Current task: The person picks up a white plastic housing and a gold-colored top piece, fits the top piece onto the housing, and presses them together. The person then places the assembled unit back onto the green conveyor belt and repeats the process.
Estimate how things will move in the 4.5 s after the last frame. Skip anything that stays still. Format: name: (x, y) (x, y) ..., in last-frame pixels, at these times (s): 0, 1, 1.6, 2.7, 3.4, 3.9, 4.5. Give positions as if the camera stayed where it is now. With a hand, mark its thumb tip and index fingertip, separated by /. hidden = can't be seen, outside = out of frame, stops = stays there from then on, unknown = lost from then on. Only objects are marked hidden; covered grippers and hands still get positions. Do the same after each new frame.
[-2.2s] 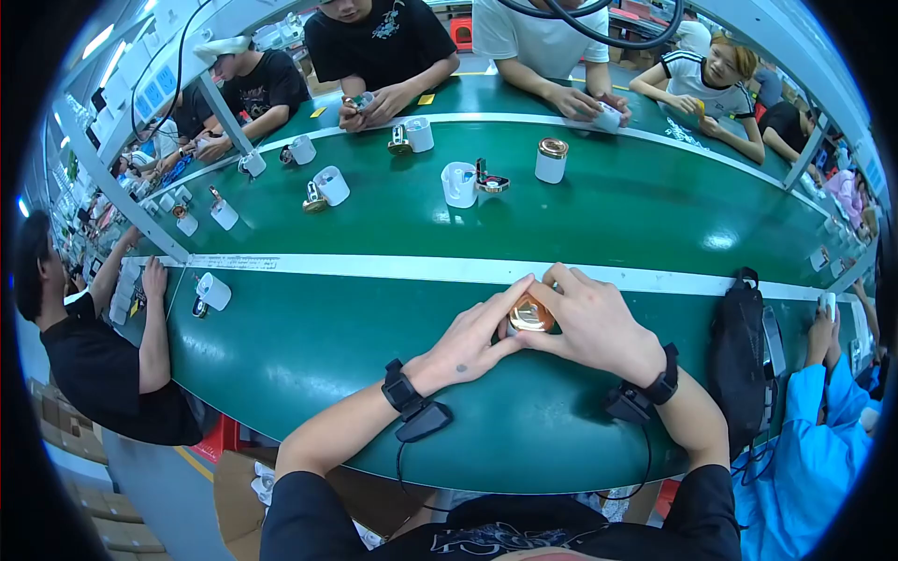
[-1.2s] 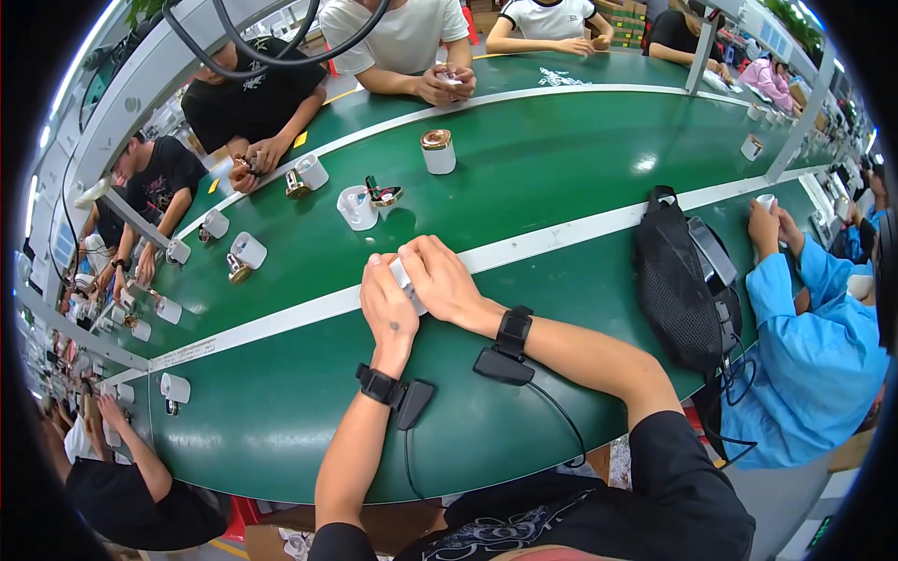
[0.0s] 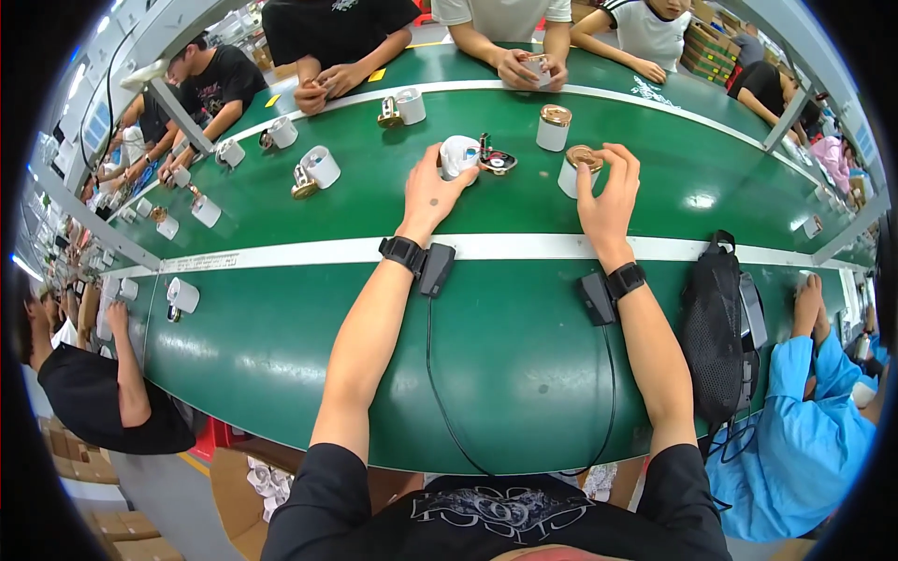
white housing with gold top: (578, 171) (581, 215) stops
white housing with gold top: (463, 157) (482, 252) (482, 252) (512, 283) (519, 281) (516, 282) (510, 286)
left hand: (475, 170)/(447, 148) (457, 284)/(428, 246) (460, 289)/(445, 247) (460, 305)/(466, 292) (463, 331)/(462, 290) stops
right hand: (585, 166)/(603, 151) (476, 251)/(475, 245) (477, 257)/(477, 240) (459, 285)/(460, 263) (458, 305)/(456, 275) (458, 310)/(451, 280) (460, 318)/(448, 287)

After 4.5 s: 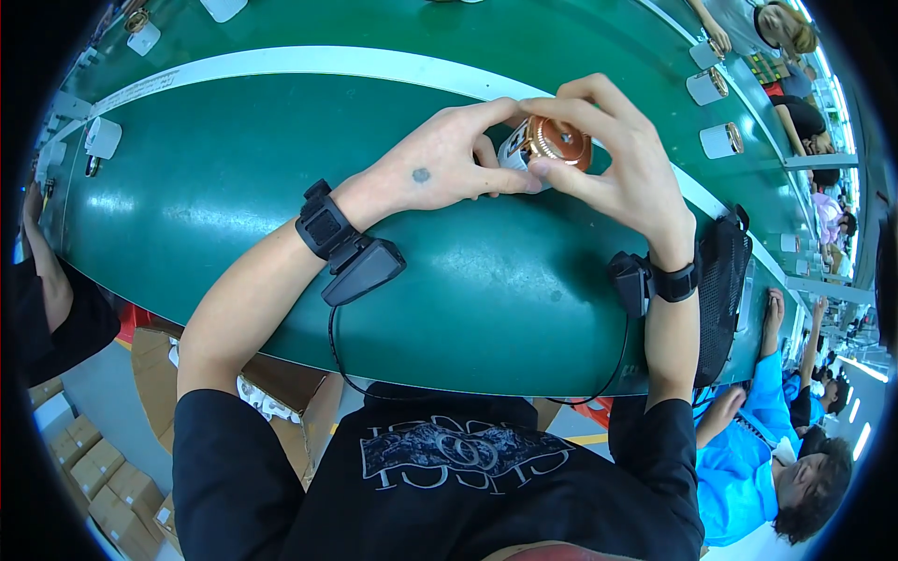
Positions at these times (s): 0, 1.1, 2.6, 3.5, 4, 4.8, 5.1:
white housing with gold top: (543, 147) (635, 96) (708, 129) stops
white housing with gold top: outside outside (647, 80) (563, 166) (548, 141) (561, 188) (556, 188)
left hand: (539, 191)/(529, 131) (629, 136)/(584, 55) (663, 94)/(636, 86) (571, 209)/(544, 111) (535, 179)/(524, 96) (563, 226)/(540, 146) (555, 192)/(535, 158)
right hand: (542, 163)/(537, 106) (666, 56)/(620, 52) (632, 99)/(674, 47) (580, 133)/(579, 105) (591, 147)/(594, 116) (570, 157)/(564, 135) (557, 148)/(549, 134)

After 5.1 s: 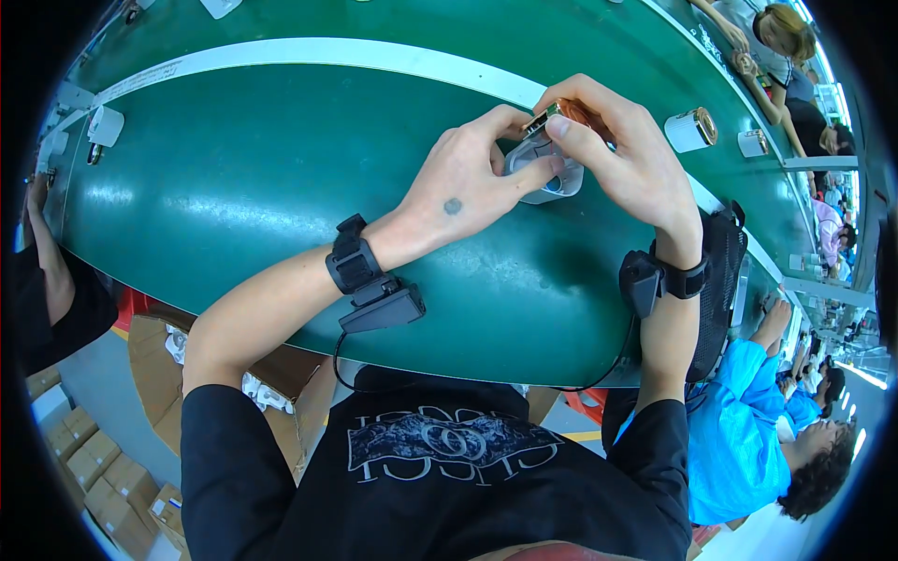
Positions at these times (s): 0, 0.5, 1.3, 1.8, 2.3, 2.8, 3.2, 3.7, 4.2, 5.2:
white housing with gold top: (550, 160) (545, 172) (552, 165) (563, 166) (579, 121) (569, 132) (567, 129) (568, 135) (568, 137) (530, 151)
left hand: (550, 167)/(531, 138) (549, 172)/(538, 150) (558, 182)/(537, 146) (562, 167)/(540, 138) (571, 135)/(555, 96) (566, 133)/(566, 102) (561, 102)/(557, 97) (560, 120)/(556, 114) (561, 183)/(556, 122) (535, 202)/(531, 131)
right hand: (551, 123)/(545, 114) (575, 147)/(561, 114) (563, 131)/(558, 111) (581, 146)/(579, 116) (607, 93)/(603, 90) (605, 84)/(590, 101) (596, 86)/(587, 90) (602, 103)/(604, 104) (602, 119)/(598, 96) (539, 160)/(536, 113)

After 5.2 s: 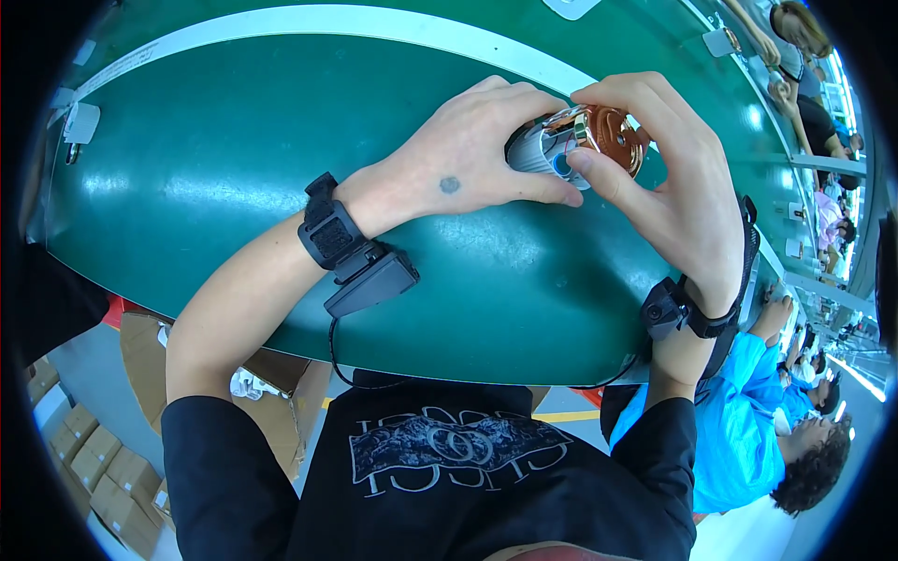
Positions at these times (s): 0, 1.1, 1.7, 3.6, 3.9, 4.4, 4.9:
white housing with gold top: (568, 146) (567, 153) (566, 156) outside outside outside outside
white housing with gold top: (571, 6) (571, 6) (571, 6) (571, 6) (571, 6) (571, 6) (763, 53)
left hand: (569, 205)/(564, 119) (556, 198)/(564, 131) (558, 205)/(560, 135) outside outside outside unknown
right hand: (585, 160)/(585, 102) (586, 157)/(572, 99) (579, 166)/(569, 107) outside outside outside (733, 51)/(761, 57)

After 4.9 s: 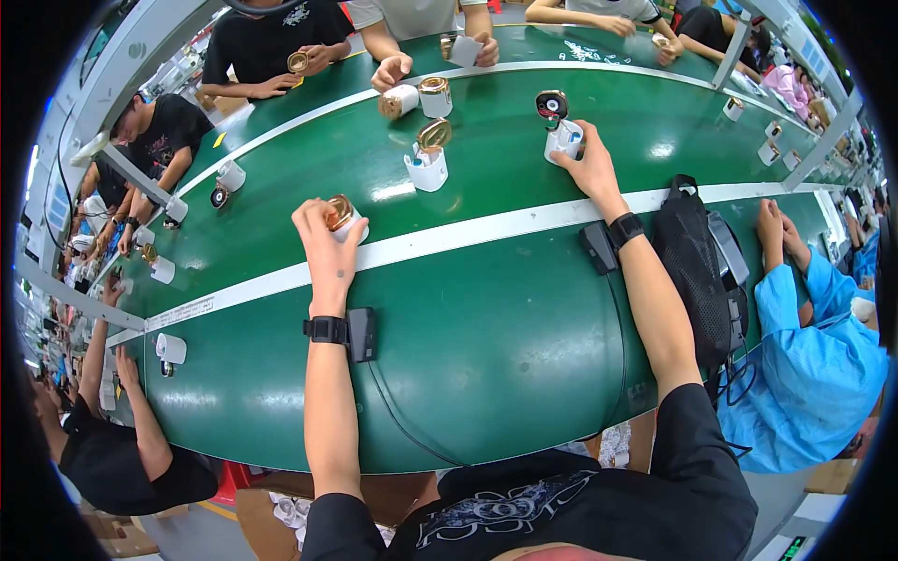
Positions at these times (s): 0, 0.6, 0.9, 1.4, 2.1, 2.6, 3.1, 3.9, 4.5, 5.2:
white housing with gold top: (344, 220) (357, 239) (357, 239) (357, 239) (357, 239) (357, 239) (357, 239) (357, 239) (357, 239) hidden
white housing with gold top: (563, 136) (470, 264) (501, 274) (519, 275) (512, 291) (511, 295) (512, 298) (508, 304) (500, 311) (479, 274)
left hand: (362, 221)/(328, 200) (459, 308)/(409, 255) (456, 332)/(435, 279) (458, 345)/(451, 297) (444, 324)/(457, 310) (448, 329)/(460, 307) (461, 353)/(459, 305) (459, 357)/(459, 323) (458, 360)/(459, 325) (446, 275)/(466, 278)
right hand: (552, 155)/(577, 125) (436, 321)/(433, 259) (455, 285)/(443, 262) (461, 317)/(444, 274) (444, 340)/(430, 291) (465, 339)/(452, 313) (468, 336)/(439, 307) (473, 346)/(438, 323) (467, 350)/(431, 335) (445, 309)/(442, 243)

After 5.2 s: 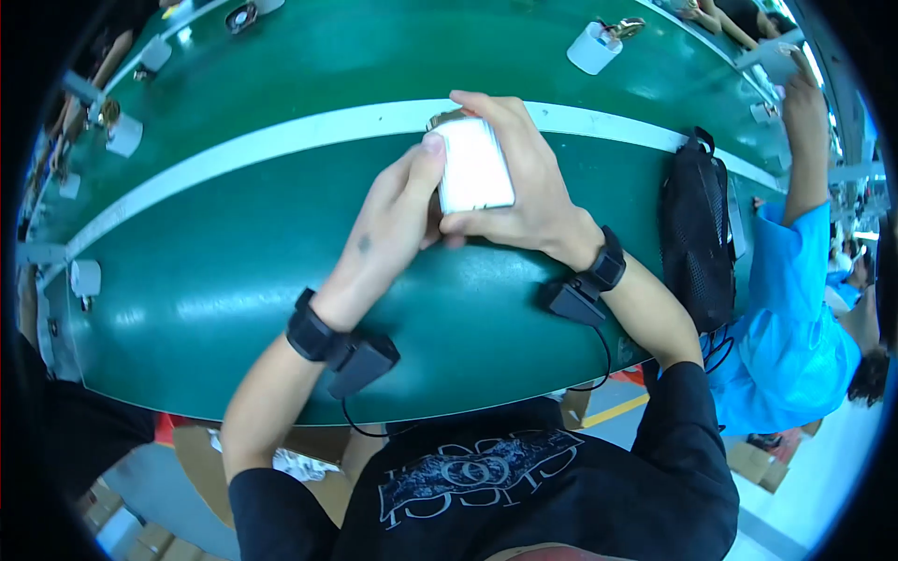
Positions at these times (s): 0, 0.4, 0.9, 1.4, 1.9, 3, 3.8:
white housing with gold top: (471, 163) (500, 106) (528, 96) (354, 24) (375, 87) stops
white housing with gold top: (596, 46) (596, 46) (596, 46) (624, 47) (558, 60) (509, 193) (493, 202)
left hand: (449, 148)/(467, 162) (523, 79)/(485, 71) (551, 73)/(507, 52) (379, 53)/outside (450, 159)/(402, 64) (467, 277)/(427, 218) (443, 298)/(403, 240)
right hand: (445, 208)/(459, 92) (553, 55)/(508, 75) (589, 34)/(568, 35) (647, 60)/(670, 48) (601, 67)/(614, 60) (439, 194)/(434, 158) (431, 230)/(389, 165)

